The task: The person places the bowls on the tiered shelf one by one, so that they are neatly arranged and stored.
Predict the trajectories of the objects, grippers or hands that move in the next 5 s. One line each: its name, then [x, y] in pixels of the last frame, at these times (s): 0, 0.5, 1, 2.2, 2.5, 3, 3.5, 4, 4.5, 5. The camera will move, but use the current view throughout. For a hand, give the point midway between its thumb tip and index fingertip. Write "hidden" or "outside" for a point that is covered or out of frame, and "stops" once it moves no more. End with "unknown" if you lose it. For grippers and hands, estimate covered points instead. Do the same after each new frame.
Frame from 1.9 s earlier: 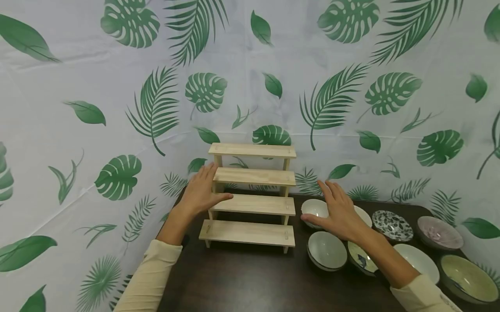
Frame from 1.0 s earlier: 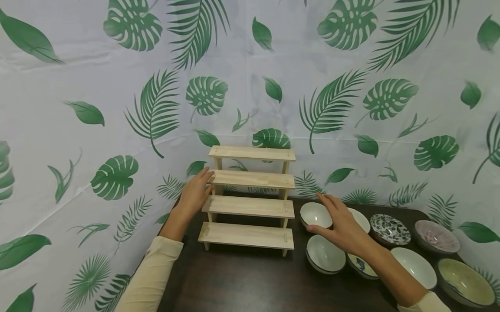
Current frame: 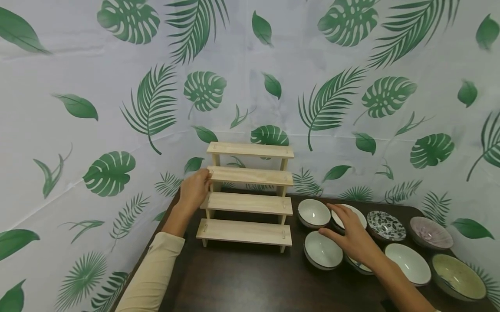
olive green bowl: [459, 278] [459, 278] [459, 278] [459, 278] [459, 278] [459, 278] [459, 278] [459, 278] [450, 272] [448, 270]
right hand: [325, 216] [337, 222] [356, 226] [387, 238] [394, 241] [404, 248] [426, 253] [445, 263] [459, 272] [453, 272]

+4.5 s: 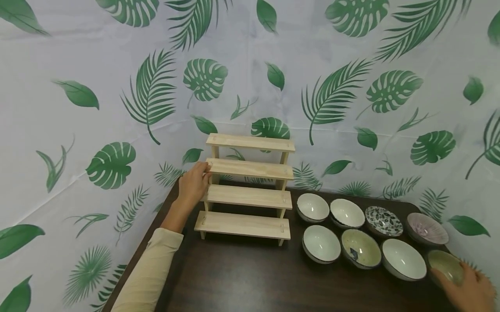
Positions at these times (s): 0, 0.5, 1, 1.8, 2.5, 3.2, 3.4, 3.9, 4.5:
olive green bowl: [448, 270] [447, 267] [450, 267] [445, 251] [427, 240] [420, 229] [414, 224] [398, 211] [381, 205]
right hand: [454, 268] [448, 268] [457, 267] [455, 253] [433, 239] [421, 222] [413, 218] [398, 206] [382, 199]

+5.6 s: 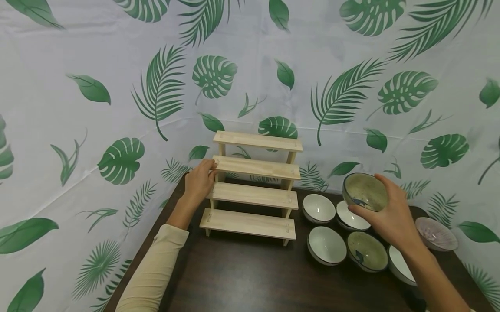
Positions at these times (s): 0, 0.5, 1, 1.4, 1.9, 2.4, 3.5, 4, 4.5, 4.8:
olive green bowl: [366, 194] [353, 186] [341, 178] [332, 173] [325, 162] [315, 151] [295, 136] [292, 134] [289, 132] [283, 131]
right hand: [365, 189] [354, 180] [341, 173] [334, 169] [326, 157] [316, 147] [297, 130] [296, 128] [292, 126] [288, 125]

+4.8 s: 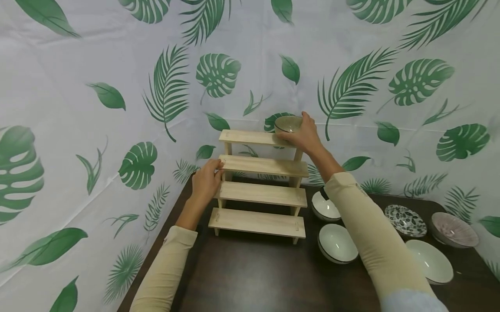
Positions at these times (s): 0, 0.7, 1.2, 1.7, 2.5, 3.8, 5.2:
olive green bowl: [289, 127] [274, 125] [265, 124] [254, 124] [240, 124] [234, 125] [235, 125]
right hand: [294, 122] [279, 120] [269, 120] [258, 119] [244, 120] [241, 120] [262, 148]

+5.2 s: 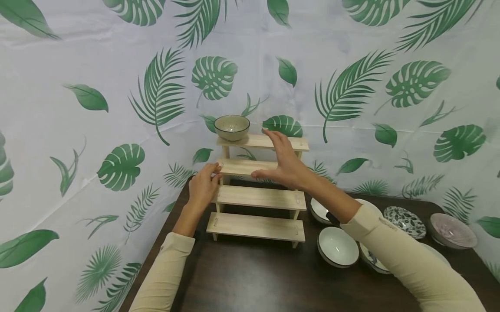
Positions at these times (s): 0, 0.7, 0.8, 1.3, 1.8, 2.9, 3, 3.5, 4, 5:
right hand: [260, 152] [284, 168] [289, 170] [313, 181] [328, 191] [381, 201] [385, 203] [406, 208] [429, 212] [459, 223]

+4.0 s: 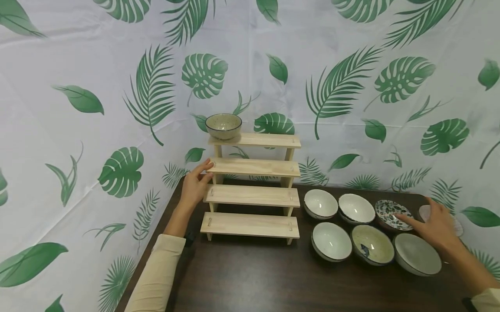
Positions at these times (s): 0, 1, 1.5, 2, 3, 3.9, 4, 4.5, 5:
pink striped bowl: [441, 220] [437, 218] [436, 217] [437, 220] [434, 198] [403, 183] [399, 181] [383, 169] [363, 167]
right hand: [418, 204] [446, 215] [442, 215] [448, 219] [438, 195] [400, 177] [397, 175] [385, 164] [366, 158]

